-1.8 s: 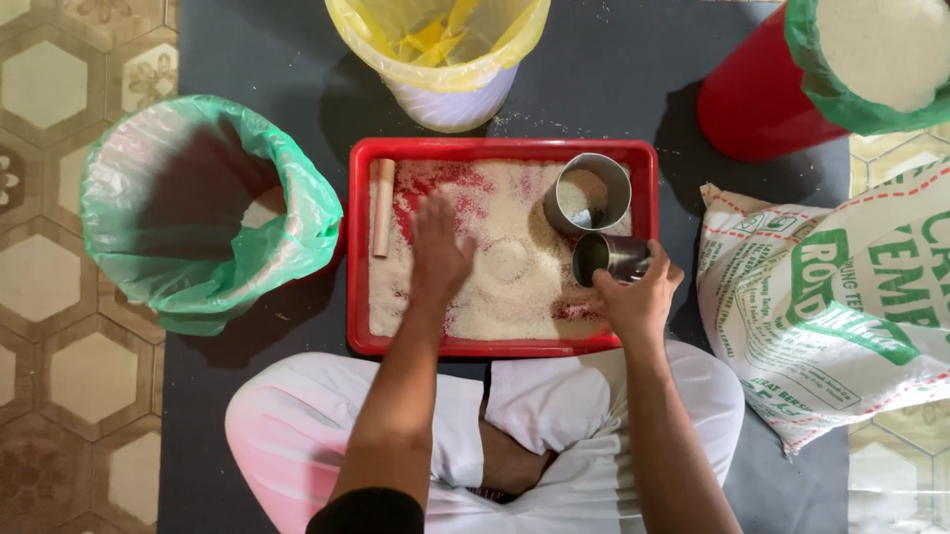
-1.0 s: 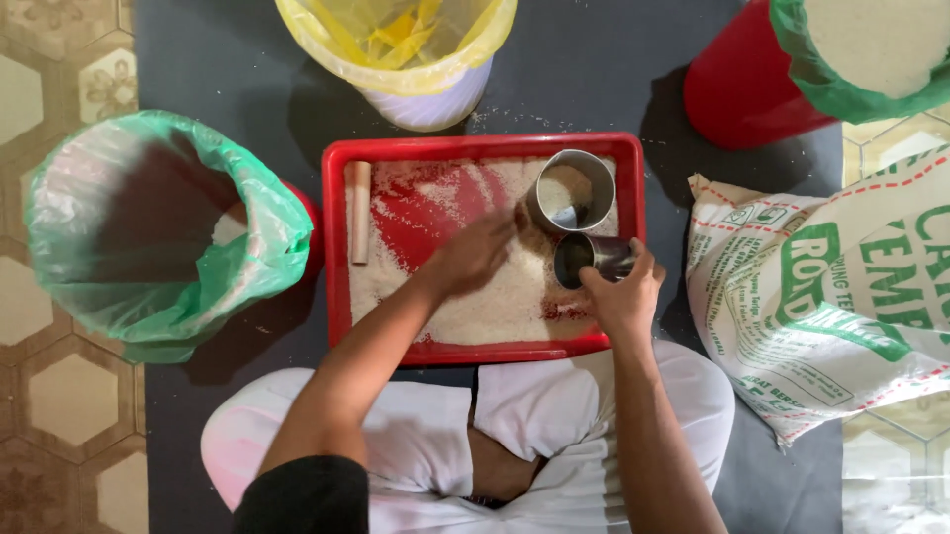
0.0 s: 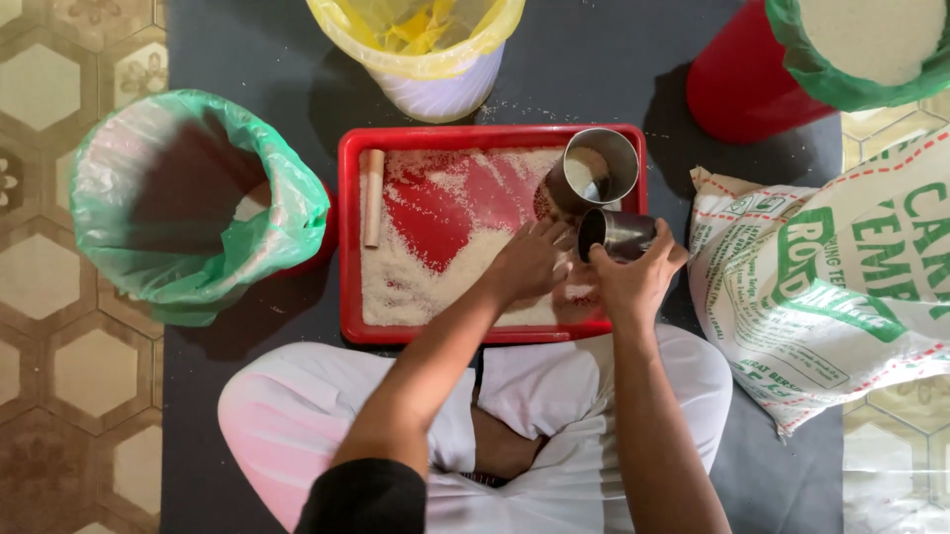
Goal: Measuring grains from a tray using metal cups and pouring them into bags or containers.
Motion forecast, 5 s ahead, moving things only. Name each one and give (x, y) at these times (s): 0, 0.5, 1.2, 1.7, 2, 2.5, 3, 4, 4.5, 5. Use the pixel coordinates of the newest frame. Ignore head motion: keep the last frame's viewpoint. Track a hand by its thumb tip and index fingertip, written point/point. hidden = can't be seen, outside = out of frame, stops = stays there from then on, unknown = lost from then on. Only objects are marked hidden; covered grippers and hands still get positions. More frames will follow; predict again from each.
small steel cup: (617, 237) (604, 248) (586, 271) (471, 267) (491, 253) (640, 155) (657, 175) (624, 258) (602, 274) (475, 288)
left hand: (570, 271)/(571, 245) (534, 275)/(539, 242) (445, 241)/(431, 237) (454, 249)/(459, 260) (457, 236)/(480, 239) (444, 241)/(462, 240) (445, 250)/(416, 227) (548, 271)/(549, 245) (472, 271)/(455, 264) (457, 289)/(460, 291)
right hand: (593, 253)/(660, 220) (579, 267)/(645, 230) (559, 290)/(609, 254) (444, 288)/(485, 241) (504, 257)/(513, 259) (605, 201)/(677, 143) (618, 215)/(701, 167) (601, 292)/(659, 245) (583, 297)/(622, 247) (454, 303)/(493, 268)

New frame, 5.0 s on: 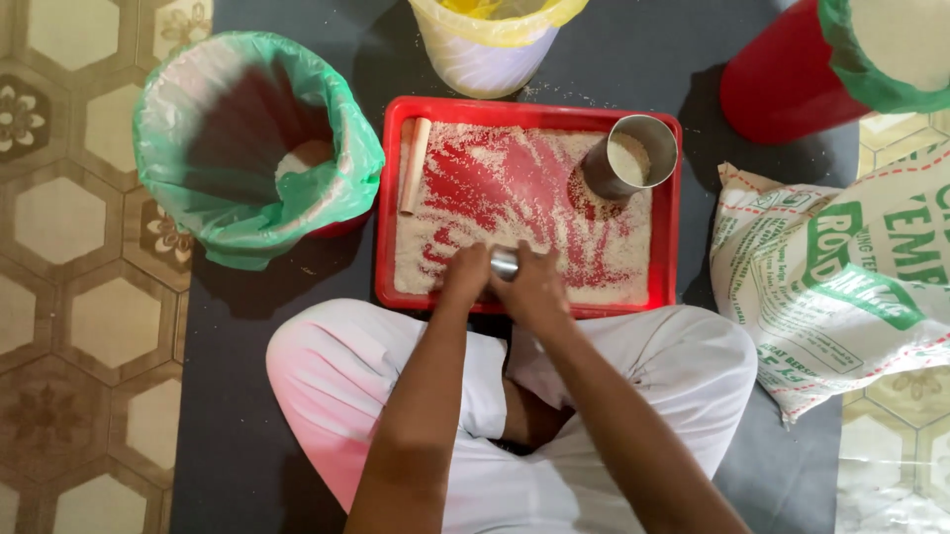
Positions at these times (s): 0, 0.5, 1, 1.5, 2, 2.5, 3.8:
small steel cup: (505, 264) (528, 239) (708, 140) (725, 152) (648, 239) (617, 270) (719, 120)
left hand: (482, 266)/(483, 269) (510, 205)/(521, 221) (473, 237)/(452, 236) (490, 248)/(448, 229) (545, 238)/(534, 217) (471, 257)/(460, 262) (430, 202)/(410, 178)
right hand: (485, 276)/(521, 246) (544, 244)/(553, 245) (662, 177)/(752, 127) (668, 187)/(760, 148) (614, 266)/(671, 230) (585, 279)/(636, 259) (676, 167)/(764, 117)

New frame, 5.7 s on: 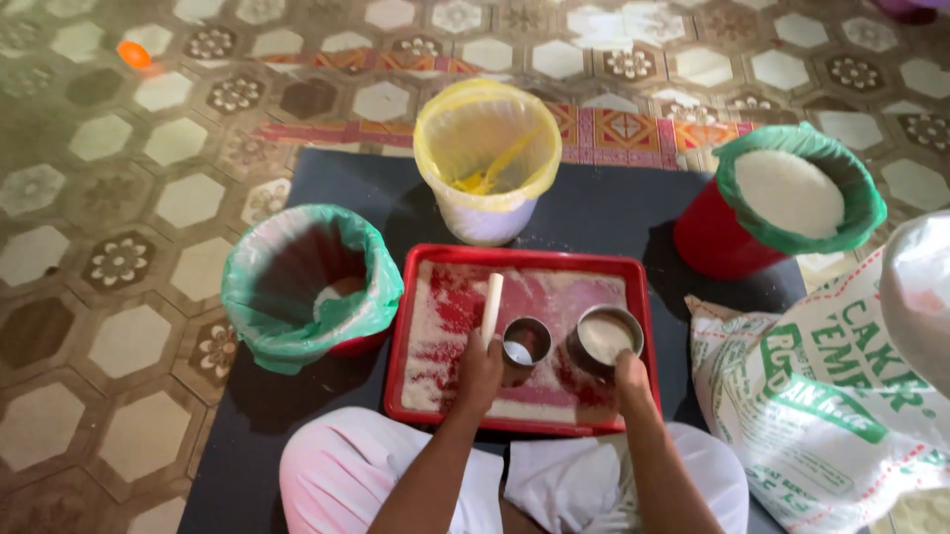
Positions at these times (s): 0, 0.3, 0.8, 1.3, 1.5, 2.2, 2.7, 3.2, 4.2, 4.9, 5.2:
large steel mug: (606, 341) (600, 337) (598, 320) (623, 323) (618, 331) (618, 306) (618, 307) (619, 303) stops
cream leveling tube: (490, 314) (492, 314) (481, 302) (478, 296) (479, 302) (470, 297) (471, 302) (471, 303) (467, 316) stops
left hand: (497, 338)/(488, 330) (498, 338)/(487, 328) (486, 328)/(484, 328) (483, 321)/(478, 324) (483, 325)/(470, 321) (477, 329)/(466, 319) (473, 337)/(465, 312) (472, 338)/(464, 315) (489, 330)/(469, 321) stops
right hand: (613, 354)/(614, 352) (613, 338)/(616, 351) (618, 322)/(616, 335) (664, 326)/(638, 314) (648, 327)/(634, 324) (617, 326)/(659, 309) (600, 325)/(662, 299) (597, 326)/(671, 290) (588, 327)/(671, 285) stops

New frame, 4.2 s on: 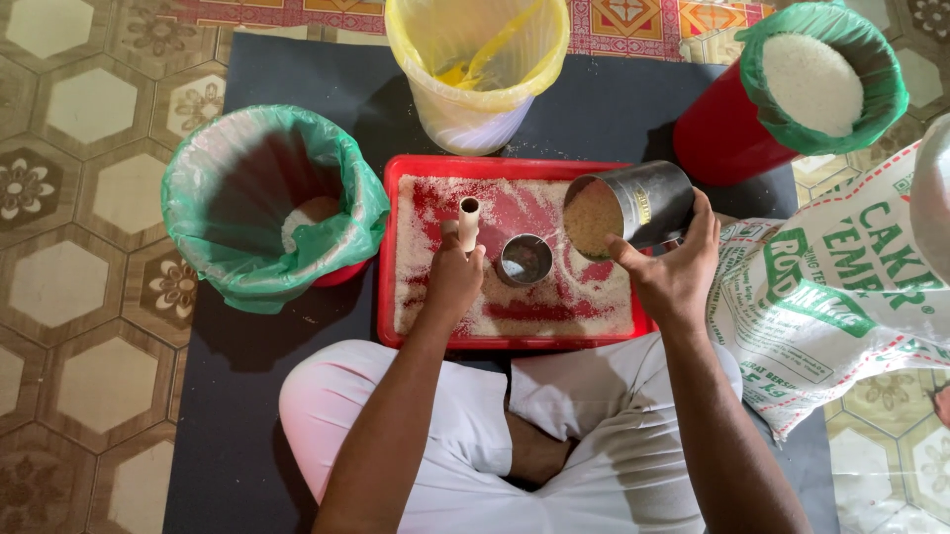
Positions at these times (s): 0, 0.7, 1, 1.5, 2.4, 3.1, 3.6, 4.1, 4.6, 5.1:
left hand: (489, 247)/(465, 238) (489, 246)/(468, 237) (492, 244)/(471, 244) (485, 245)/(467, 228) (490, 245)/(468, 240) (493, 243)/(470, 244) (491, 245)/(467, 242) (484, 241)/(462, 223) (488, 236)/(469, 218) (486, 237)/(472, 221)

